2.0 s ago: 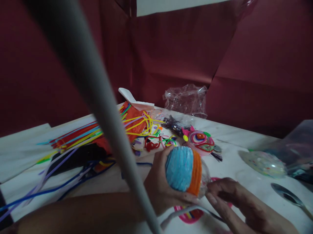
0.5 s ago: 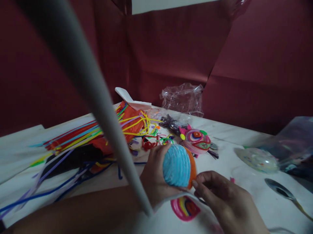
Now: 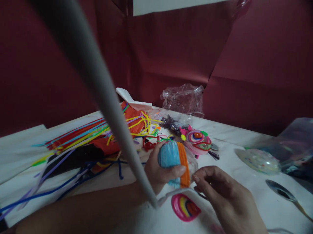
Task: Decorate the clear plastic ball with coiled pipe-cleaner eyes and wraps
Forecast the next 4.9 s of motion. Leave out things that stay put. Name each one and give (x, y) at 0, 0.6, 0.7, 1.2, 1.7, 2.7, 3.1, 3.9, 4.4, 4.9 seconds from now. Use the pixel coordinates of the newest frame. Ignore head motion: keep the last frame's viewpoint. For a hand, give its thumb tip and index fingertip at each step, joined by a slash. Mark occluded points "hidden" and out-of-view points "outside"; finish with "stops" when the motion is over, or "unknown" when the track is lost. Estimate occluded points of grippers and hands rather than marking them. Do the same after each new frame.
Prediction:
clear plastic ball wrapped in blue and orange pipe cleaners: (178, 165) (177, 165) (177, 167) (178, 167) (180, 167) (188, 174) (185, 175) (187, 179) (195, 185) (192, 187)
left hand: (186, 167)/(169, 144) (186, 174)/(169, 147) (188, 177)/(168, 148) (187, 177)/(171, 149) (179, 164)/(175, 150) (183, 183)/(185, 154) (186, 186)/(190, 157) (190, 197)/(195, 166) (197, 228)/(189, 156) (197, 221)/(185, 157)
right hand: (194, 175)/(193, 183) (192, 176)/(191, 182) (192, 178)/(190, 184) (193, 176)/(192, 180) (190, 171)/(193, 156) (189, 185)/(199, 155) (185, 188)/(194, 158) (188, 191)/(191, 162) (204, 205)/(201, 165) (201, 209)/(206, 170)

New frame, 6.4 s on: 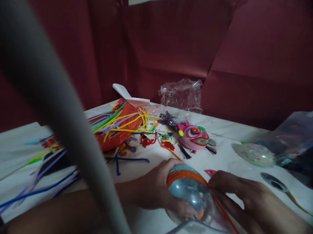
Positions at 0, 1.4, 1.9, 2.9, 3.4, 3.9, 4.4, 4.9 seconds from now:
clear plastic ball wrapped in blue and orange pipe cleaners: (190, 194) (189, 195) (182, 179) (181, 180) (182, 184) (185, 186) (184, 183) (181, 181)
left hand: (196, 226)/(190, 173) (187, 204)/(189, 171) (184, 182)/(180, 158) (187, 204)/(179, 155) unknown
right hand: (215, 187)/(207, 193) (204, 181)/(208, 193) (212, 171)/(212, 184) (206, 175)/(197, 179) (212, 184)/(198, 185) (200, 186)/(205, 190) (198, 177)/(204, 188) (195, 175)/(195, 183)

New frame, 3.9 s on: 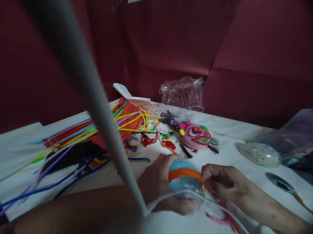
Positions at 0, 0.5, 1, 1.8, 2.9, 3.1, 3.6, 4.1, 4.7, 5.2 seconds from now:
clear plastic ball wrapped in blue and orange pipe cleaners: (185, 185) (184, 183) (182, 181) (182, 180) (186, 175) (184, 176) (182, 175) (178, 173) (181, 174) (184, 166)
left hand: (196, 215)/(185, 162) (197, 215)/(185, 162) (194, 208)/(181, 162) unknown
right hand: (201, 186)/(206, 190) (198, 177)/(205, 188) (196, 175)/(196, 183) (195, 176)/(198, 186) (185, 176)/(187, 153) (181, 180)/(183, 154) (178, 179)/(182, 153) (173, 180)/(179, 151) (196, 172)/(186, 153) (196, 176)/(190, 145)

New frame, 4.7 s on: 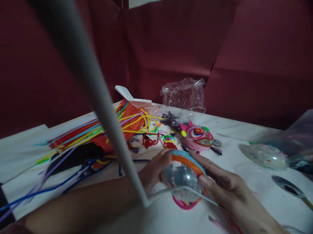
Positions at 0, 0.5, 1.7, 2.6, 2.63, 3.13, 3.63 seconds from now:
clear plastic ball wrapped in blue and orange pipe cleaners: (183, 175) (185, 168) (187, 174) (187, 183) (186, 183) (187, 176) (186, 181)
left hand: (176, 156)/(181, 154) (171, 149)/(180, 148) (185, 176)/(178, 153) (189, 184)/(186, 163) (189, 183)/(185, 163) (186, 174)/(184, 156) (185, 179)/(184, 160)
right hand: (198, 173)/(187, 154) (198, 178)/(192, 147) (222, 184)/(207, 175) (220, 187)/(207, 187) (219, 187)/(207, 187) (217, 173)/(212, 179) (215, 181)/(206, 183)

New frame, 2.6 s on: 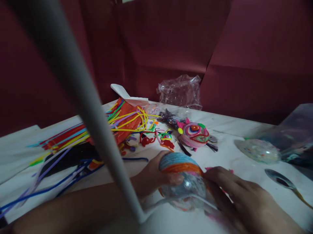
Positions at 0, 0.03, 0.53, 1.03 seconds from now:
clear plastic ball wrapped in blue and orange pipe cleaners: (182, 180) (181, 180) (182, 174) (182, 178)
left hand: (184, 181)/(181, 160) (184, 180)/(181, 160) (181, 172)/(180, 153) (180, 176)/(180, 158)
right hand: (214, 183)/(202, 183) (213, 183)/(202, 184) (211, 169)/(206, 175) (210, 177)/(201, 179)

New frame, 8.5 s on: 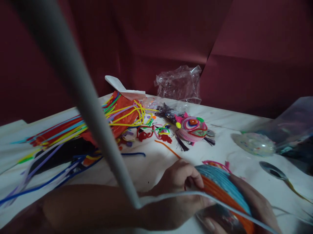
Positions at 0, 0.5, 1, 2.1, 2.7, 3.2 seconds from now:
clear plastic ball wrapped in blue and orange pipe cleaners: (221, 200) (219, 195) (211, 195) (211, 189) (206, 183) (211, 190)
left hand: (207, 204)/(199, 190) (205, 194)/(201, 185) (203, 190)/(201, 192) (202, 186)/(203, 186) (209, 192)/(210, 185) (205, 187)/(200, 192)

